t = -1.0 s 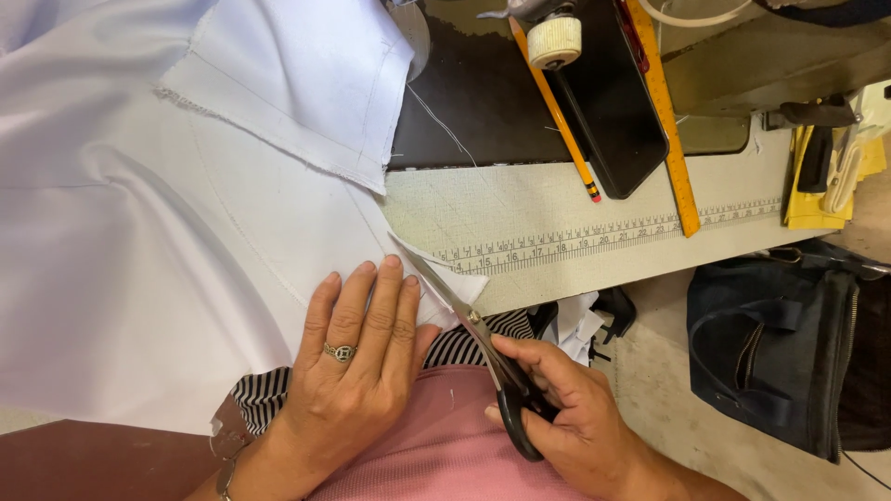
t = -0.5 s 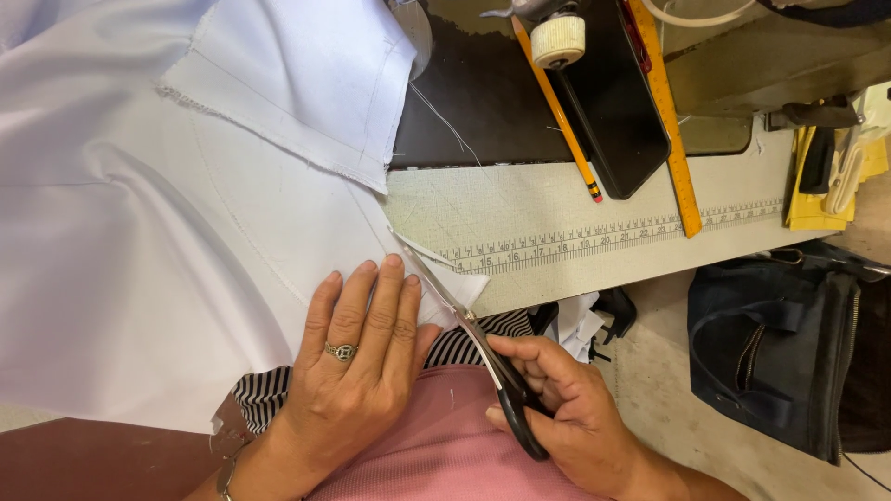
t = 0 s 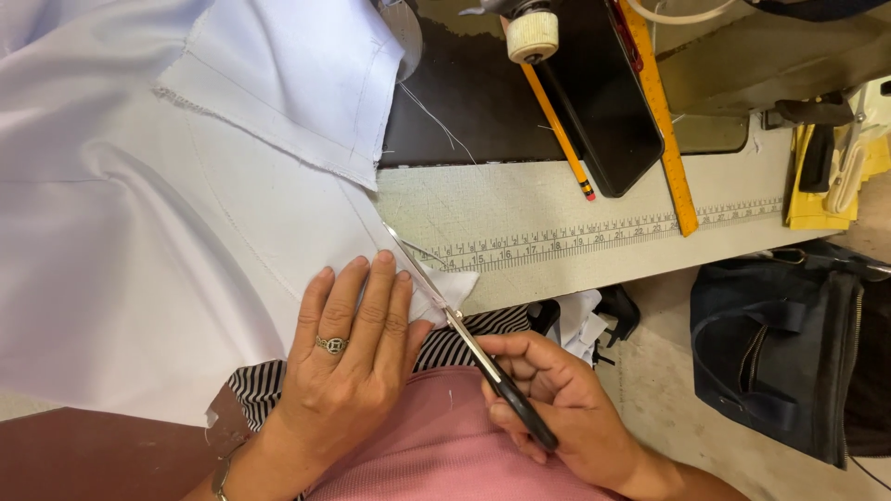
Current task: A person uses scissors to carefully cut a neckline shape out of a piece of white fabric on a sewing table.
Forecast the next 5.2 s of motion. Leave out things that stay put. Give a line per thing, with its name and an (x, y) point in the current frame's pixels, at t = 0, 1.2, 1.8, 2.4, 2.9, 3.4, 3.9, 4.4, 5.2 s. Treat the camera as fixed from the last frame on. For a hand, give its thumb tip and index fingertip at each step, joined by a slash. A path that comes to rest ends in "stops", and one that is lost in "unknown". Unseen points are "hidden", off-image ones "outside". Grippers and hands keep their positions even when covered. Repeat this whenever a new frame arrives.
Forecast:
black-handled scissors: (462, 328) (501, 306) (531, 295) (535, 291) (532, 283) (512, 304) (511, 274) (369, 277) (482, 298)
white fabric garment: (192, 209) (159, 197) (166, 216) (156, 207) (151, 221) (85, 241) (70, 317) (21, 316) (27, 332)
left hand: (434, 322)/(407, 277) (394, 377)/(353, 340) (252, 149)/(264, 184) (335, 258)/(297, 173) (345, 196)/(343, 206) (277, 133)/(310, 130) (362, 273)/(384, 251) (416, 332)/(390, 334) (396, 294)/(366, 239)
right hand: (489, 404)/(470, 345) (522, 383)/(506, 321) (552, 364)/(539, 309) (555, 358)/(544, 303) (554, 354)/(542, 299) (537, 381)/(522, 311) (449, 353)/(503, 262) (426, 325)/(430, 247) (477, 384)/(499, 290)

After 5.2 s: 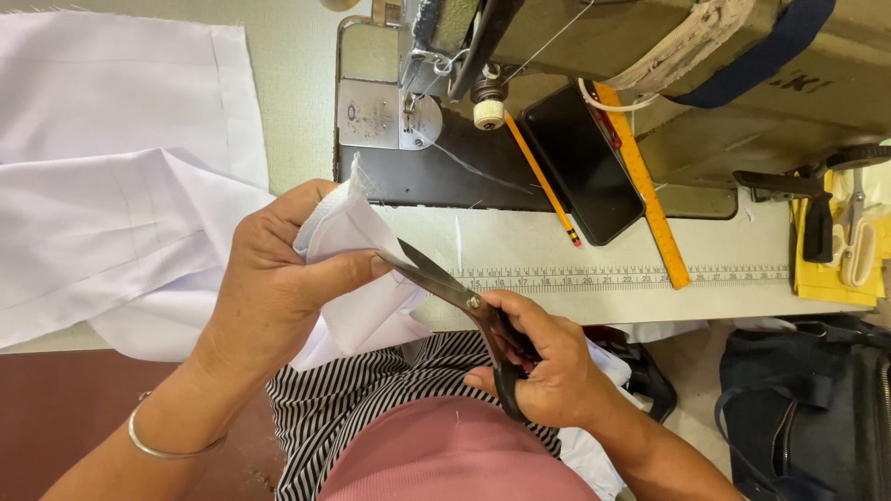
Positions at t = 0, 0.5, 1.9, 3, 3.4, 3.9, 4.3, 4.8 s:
white fabric garment: (188, 237) (190, 228) (178, 230) (208, 226) (212, 224) (219, 225) stops
left hand: (391, 260)/(376, 223) (391, 248)/(374, 212) (317, 215)/(334, 188) (395, 257)/(383, 285) (404, 252)/(390, 285) (417, 245)/(406, 277) (419, 249)/(380, 288) (426, 261)/(393, 292)
right hand: (465, 380)/(486, 298) (447, 376)/(471, 296) (442, 372)/(471, 297) (437, 369)/(468, 296) (439, 370)/(471, 294) (441, 378)/(465, 298) (443, 373)/(463, 297) (441, 382)/(455, 303)

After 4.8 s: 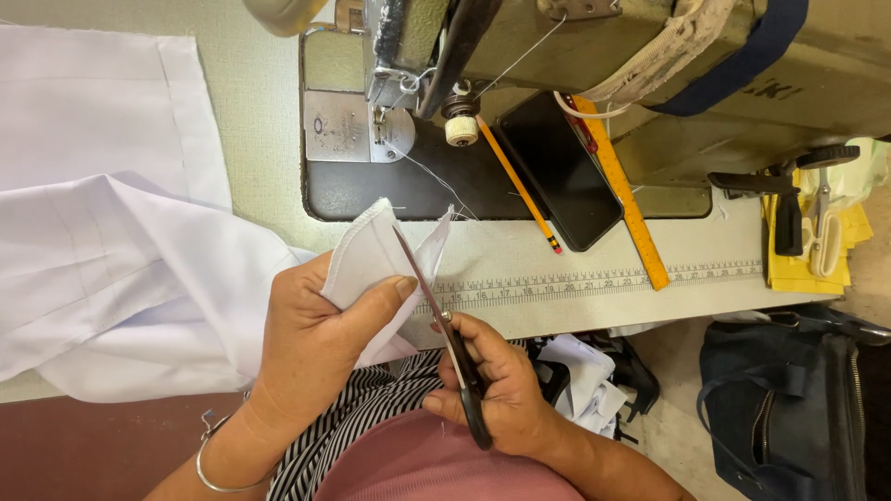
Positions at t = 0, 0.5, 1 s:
white fabric garment: (181, 262) (190, 262) (210, 261)
left hand: (404, 283)/(371, 318) (408, 284)/(376, 316) (417, 292)/(392, 322)
right hand: (426, 403)/(437, 319) (419, 411)/(423, 336) (424, 410)/(425, 333)

